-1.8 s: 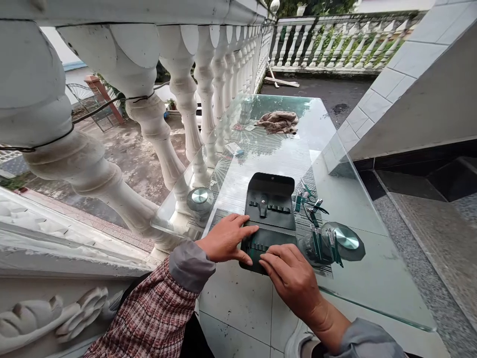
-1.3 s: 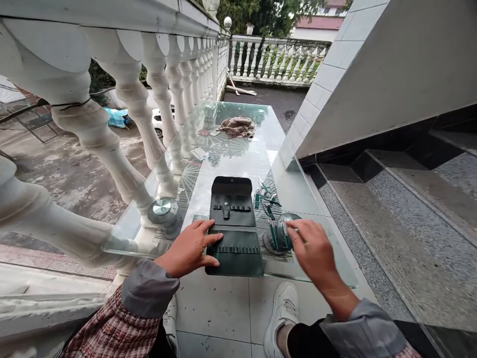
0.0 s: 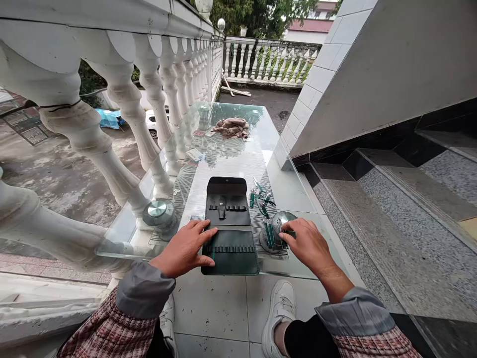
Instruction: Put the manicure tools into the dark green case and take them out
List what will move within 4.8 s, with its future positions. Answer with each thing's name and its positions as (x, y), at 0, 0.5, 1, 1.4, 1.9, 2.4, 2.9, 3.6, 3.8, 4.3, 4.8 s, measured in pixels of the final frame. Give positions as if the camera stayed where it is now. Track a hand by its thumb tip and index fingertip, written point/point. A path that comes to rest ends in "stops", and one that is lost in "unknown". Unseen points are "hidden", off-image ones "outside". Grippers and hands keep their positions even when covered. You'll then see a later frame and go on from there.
flat silver nail file: (284, 230) (282, 229) (285, 229) (283, 228) (283, 221) (234, 265) (236, 272) (236, 278) (237, 272) (235, 267) (233, 264)
left hand: (213, 265)/(218, 230) (214, 265)/(218, 230) (213, 267)/(218, 230) (213, 267)/(217, 230) (213, 269)/(216, 231) (213, 272)/(216, 232) (230, 265)/(230, 260) (228, 264)/(227, 268) (227, 266)/(231, 254) (215, 252)/(221, 234) (215, 252)/(221, 235)
right hand: (283, 233)/(283, 232) (284, 230)/(284, 233) (287, 231)/(286, 234) (288, 232)/(286, 237) (287, 225)/(283, 225) (239, 268)/(238, 271) (235, 271)/(238, 268) (248, 298)/(238, 289) (254, 296)/(239, 288) (246, 294)/(233, 290) (237, 288)/(230, 282)

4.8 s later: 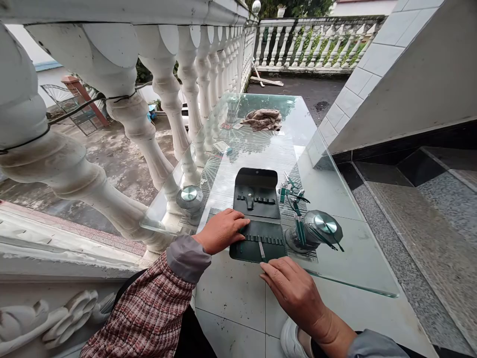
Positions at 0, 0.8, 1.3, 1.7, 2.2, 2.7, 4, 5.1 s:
flat silver nail file: (262, 252) (260, 242) stops
green manicure tool with flat silver tip: hidden hidden hidden (323, 230) (319, 229) (318, 235) (271, 258) (266, 249)
right hand: (267, 273)/(260, 267) (257, 259)/(263, 250) (260, 258)/(259, 243) (287, 250)/(277, 239) (317, 240)/(308, 230) (311, 248)/(307, 236) (283, 278)/(274, 271) (267, 268)/(270, 259)

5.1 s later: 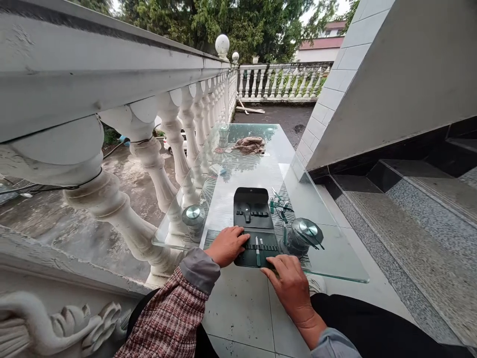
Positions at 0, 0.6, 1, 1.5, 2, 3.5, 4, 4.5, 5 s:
slim green and silver manicure tool: hidden hidden (292, 251) (285, 242) (288, 247) (257, 269) (256, 264) (256, 259) (255, 257)
right hand: (265, 267)/(267, 260) (270, 264)/(270, 264) (298, 259)/(290, 249) (288, 260)/(285, 248) (292, 268)/(288, 254) (266, 289)/(255, 286) (263, 280)/(256, 277) (264, 274)/(259, 264) (261, 282)/(256, 268)

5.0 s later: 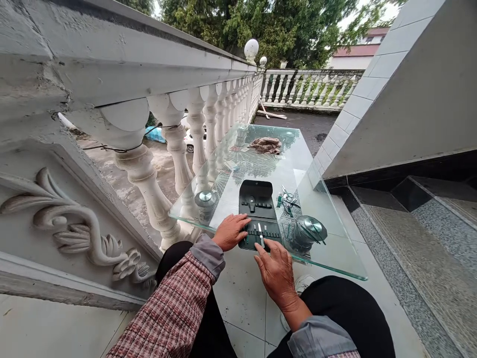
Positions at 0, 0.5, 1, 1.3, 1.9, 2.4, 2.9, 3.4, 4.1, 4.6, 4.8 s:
slim green and silver manicure pick: hidden hidden hidden hidden hidden (296, 234) (296, 240) (298, 247) (285, 253) (257, 246) (256, 244)
right hand: (259, 256)/(256, 245) (265, 252)/(265, 238) (263, 254)/(263, 242) (268, 252)/(270, 240) (279, 245)/(281, 233) (285, 247)/(288, 237) (289, 248)/(293, 241) (298, 260)/(296, 252) (287, 265)/(284, 257) (266, 261)/(256, 253) (265, 260)/(254, 253)

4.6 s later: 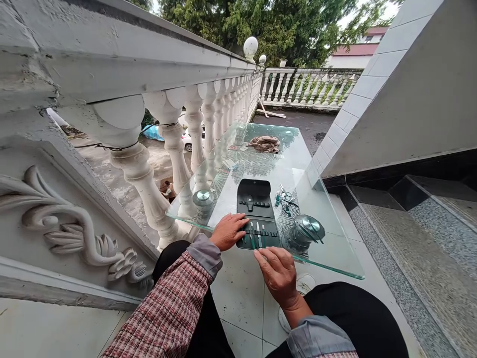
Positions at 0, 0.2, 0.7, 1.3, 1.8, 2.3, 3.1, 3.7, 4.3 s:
slim green and silver manicure pick: (254, 246) (253, 243) (251, 240) (250, 237) stops
right hand: (263, 260)/(253, 253) (262, 259)/(252, 253) (257, 252)/(252, 250) (257, 250)/(255, 238) (250, 253)/(249, 240) (261, 250)/(263, 236) (254, 254)/(252, 242) (257, 255)/(256, 242) (276, 252)/(282, 237)

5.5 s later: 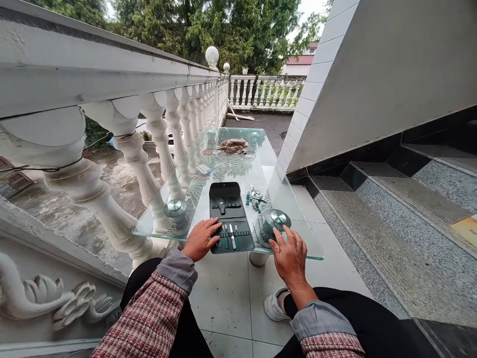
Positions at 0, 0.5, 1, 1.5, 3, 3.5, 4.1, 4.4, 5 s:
thin dark green manicure tool: (280, 231) (283, 235) (282, 238) (283, 250) (245, 245) (247, 245) (244, 244) (244, 243) (243, 238)
right hand: (272, 241)/(274, 230) (279, 247)/(281, 239) (276, 251)/(281, 240) (290, 259)/(289, 255) (258, 260)/(250, 255) (258, 258)/(252, 255) (251, 257)/(245, 256) (252, 255)/(247, 255) (246, 244)/(247, 244)

